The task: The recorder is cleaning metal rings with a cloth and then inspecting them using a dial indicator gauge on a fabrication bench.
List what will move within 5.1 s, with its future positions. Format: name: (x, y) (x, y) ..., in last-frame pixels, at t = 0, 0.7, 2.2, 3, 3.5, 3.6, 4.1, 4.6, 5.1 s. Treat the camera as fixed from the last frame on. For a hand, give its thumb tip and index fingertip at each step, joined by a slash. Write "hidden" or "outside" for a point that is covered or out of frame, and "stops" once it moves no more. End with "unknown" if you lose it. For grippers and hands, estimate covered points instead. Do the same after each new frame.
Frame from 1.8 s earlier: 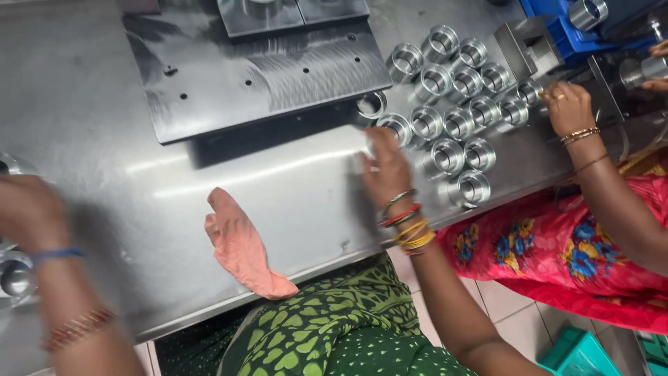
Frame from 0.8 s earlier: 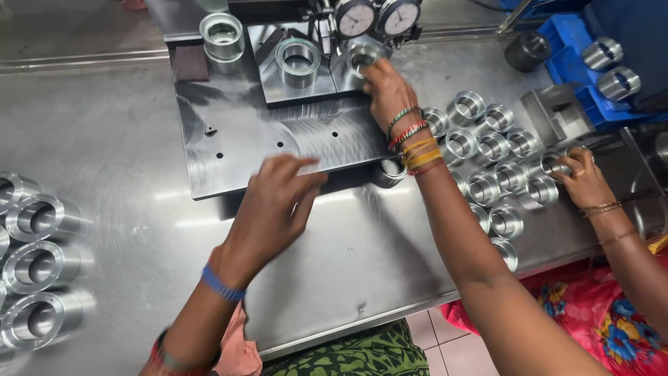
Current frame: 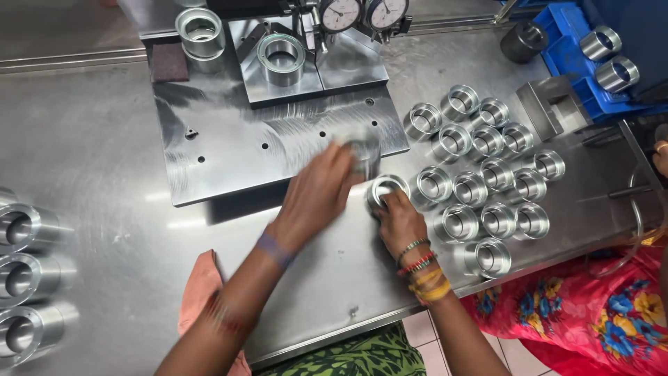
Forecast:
steel ring: (360, 157) (278, 304) stops
steel ring: (387, 194) (346, 64) (281, 261) (273, 257) stops
steel ring: (432, 186) hidden (349, 74) (379, 155) (343, 283) (332, 296) stops
steel ring: (459, 222) hidden hidden (459, 227) (391, 108) (363, 87) (346, 43) (365, 201) (321, 253)
steel ring: (470, 189) (470, 189) (470, 189) (470, 189) (470, 189) (470, 189) (470, 189) (442, 198) (352, 83)
left hand: (358, 179)/(349, 162) (313, 230)/(290, 236) (284, 273)/(290, 252) (374, 175)/(366, 162) (362, 306)/(334, 300) (366, 283)/(333, 285) (345, 91)/(347, 49) (353, 224)/(353, 217) (341, 242)/(305, 249)
right hand: (381, 211)/(383, 200) (355, 90)/(349, 77) (355, 95)/(353, 84) (439, 252)/(454, 233) (395, 128)/(399, 117) (370, 106)/(368, 97) (355, 67)/(349, 52) (425, 208)/(438, 199) (361, 101)/(357, 90)

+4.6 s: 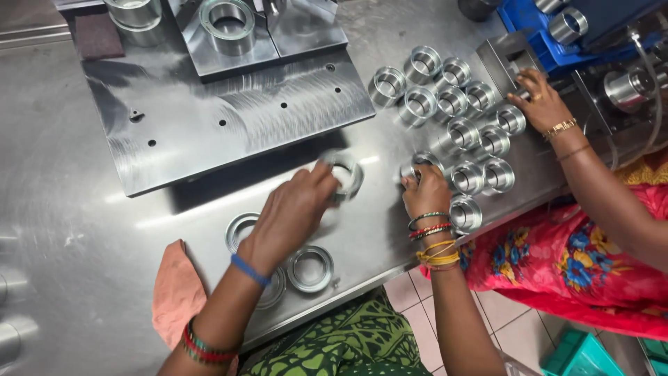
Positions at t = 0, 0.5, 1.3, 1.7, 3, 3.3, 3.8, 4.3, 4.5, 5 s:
steel ring: (267, 287) (267, 287) (267, 287) (267, 287) (190, 268) (186, 270) stops
steel ring: (245, 233) (245, 233) (245, 233) (245, 233) (178, 223) stops
steel ring: (310, 268) (310, 268) (310, 268) hidden (244, 225) (246, 226) hidden hidden hidden (232, 221)
steel ring: (342, 175) (301, 231) (293, 227) (293, 227) (214, 190) stops
steel ring: (423, 169) (321, 49) (323, 61) (356, 242) (282, 242) (252, 275) (240, 271) stops
steel ring: (419, 103) (419, 103) (429, 119) (374, 58) (260, 186) (262, 187) (263, 184) stops
steel ring: (464, 214) (464, 214) (464, 214) (464, 214) (464, 214) (448, 218) (345, 68) outside (311, 8) (329, 233)
steel ring: (462, 134) (462, 134) (462, 134) (462, 134) (462, 134) (462, 134) (462, 134) (462, 134) (462, 134) (404, 124)
left hand: (331, 200)/(331, 192) (320, 218)/(284, 228) (322, 99)/(327, 85) (354, 273)/(348, 259) (285, 246)/(258, 194) (247, 264)/(260, 196) (277, 171)/(291, 147) (313, 33)/outside (319, 50)/(317, 33) (316, 255)/(317, 250)
right hand: (407, 180)/(420, 171) (334, 70)/(328, 58) (412, 141)/(421, 129) (376, 83)/(378, 72) (316, 266)/(303, 251) (432, 237)/(450, 221) (355, 89)/(353, 77) (329, 23)/(325, 1) (416, 146)/(427, 125) (408, 144)/(409, 132)

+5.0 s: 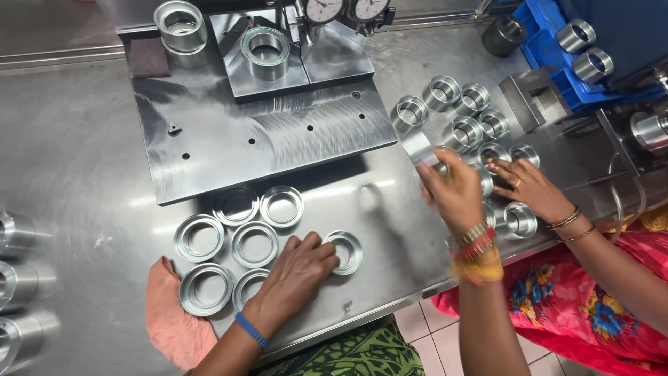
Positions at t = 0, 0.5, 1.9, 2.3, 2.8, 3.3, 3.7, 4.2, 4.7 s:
steel ring: (341, 253) (294, 280) stops
steel ring: (421, 149) (327, 31) (293, 232) stops
steel ring: (493, 157) (493, 157) (324, 33) (338, 77) (334, 199) (312, 197) stops
steel ring: (410, 112) (410, 112) (410, 112) (404, 116) (355, 73) (325, 27) (346, 84) (351, 259) (338, 283)
steel ring: (443, 92) (443, 92) (443, 92) (443, 92) (443, 92) (443, 92) (437, 87) (361, 69) (324, 31)
left hand: (327, 274)/(328, 269) (317, 131)/(314, 114) (315, 104)/(311, 71) (335, 108)/(339, 101) (342, 229)/(325, 221) (329, 93)/(321, 53) (345, 114)/(346, 100) (356, 292)/(332, 276) (318, 84)/(327, 33)
right hand: (421, 168)/(423, 157) (336, 55)/(323, 43) (328, 58)/(315, 43) (399, 144)/(402, 130) (367, 93)/(361, 79) (330, 54)/(322, 38) (421, 105)/(432, 85) (371, 91)/(368, 77) (338, 56)/(334, 41)

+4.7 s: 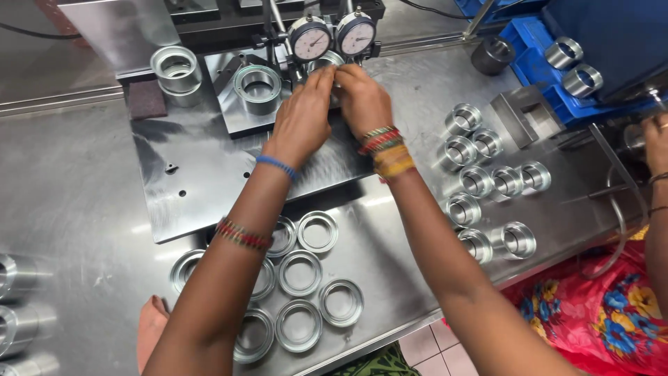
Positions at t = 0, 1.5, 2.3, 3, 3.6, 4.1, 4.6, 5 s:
steel ring: (327, 67) (330, 281) stops
steel ring: (460, 151) (334, 69) (354, 250) (324, 253) stops
steel ring: (463, 209) (463, 209) (426, 213) (325, 67) (402, 262) (368, 305) stops
steel ring: (476, 182) (476, 182) (476, 182) (476, 182) (426, 173) (324, 96) (324, 73) (396, 234)
steel ring: hidden (465, 208) (465, 208) (465, 208) (465, 208) (465, 208) (465, 208) (443, 203)
left hand: (320, 115)/(329, 67) (335, 109)/(336, 82) (374, 270)/(344, 267) (318, 121)/(320, 80) (391, 286)/(392, 269) (388, 279)/(355, 276) (321, 112)/(326, 87) (394, 258)/(394, 243)
right hand: (340, 87)/(336, 73) (390, 137)/(396, 110) (422, 224)/(431, 214) (332, 86)/(326, 76) (420, 181)/(426, 179) (336, 117)/(327, 106) (415, 152)/(427, 133) (437, 209)/(445, 202)

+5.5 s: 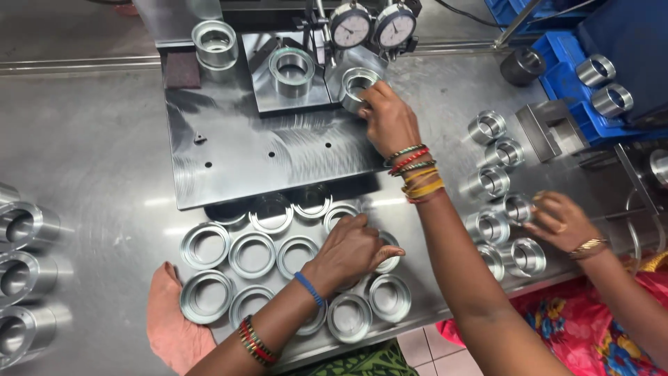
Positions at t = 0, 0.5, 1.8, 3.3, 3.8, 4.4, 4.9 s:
pink cloth: (172, 322) (172, 322) (172, 322) (159, 349) (89, 372) outside outside
steel ring: (341, 219) (341, 219) (345, 191) (309, 176) stops
steel ring: (384, 254) (362, 232) stops
steel ring: (359, 88) (351, 61) hidden (262, 236) stops
steel ring: (494, 182) (494, 182) (356, 61) (294, 211) stops
left hand: (401, 258)/(365, 258) (358, 111)/(361, 71) (371, 227)/(347, 197) (164, 307)/(153, 295) (123, 340)/(152, 307) (144, 360)/(163, 337) (115, 342)/(110, 326)
right hand: (365, 110)/(360, 100) (420, 114)/(422, 94) (352, 85)/(348, 72) (228, 324)/(217, 315) (201, 341)/(202, 318) (206, 312)/(215, 308) (239, 358)/(231, 323)

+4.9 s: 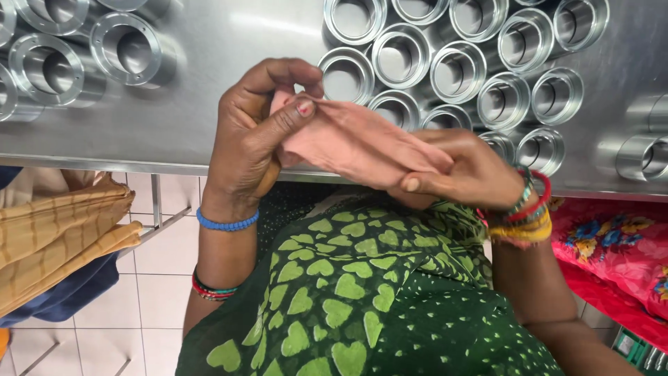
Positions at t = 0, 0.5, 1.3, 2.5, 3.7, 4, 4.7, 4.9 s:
pink cloth: (355, 143) (535, 165) (373, 141) (397, 121) (508, 109) (465, 115) (390, 133) (393, 129)
steel ring: (343, 76) (343, 76) (358, 143) (342, 108) (214, 28) stops
steel ring: (395, 112) (395, 112) (395, 112) hidden (410, 121) (342, 117) (380, 136) (367, 133)
left hand: (312, 107)/(312, 83) (336, 139)/(362, 104) (367, 177)/(361, 154) (335, 147)/(333, 110) (375, 159)/(413, 140) (352, 157)/(350, 138) (388, 179)/(385, 159) (371, 177)/(364, 157)
right hand: (410, 185)/(399, 145) (552, 143)/(533, 146) (350, 140)/(339, 110) (372, 138)/(380, 76) (485, 101)/(505, 73) (444, 135)/(452, 108) (374, 139)/(376, 104) (386, 143)/(380, 101)

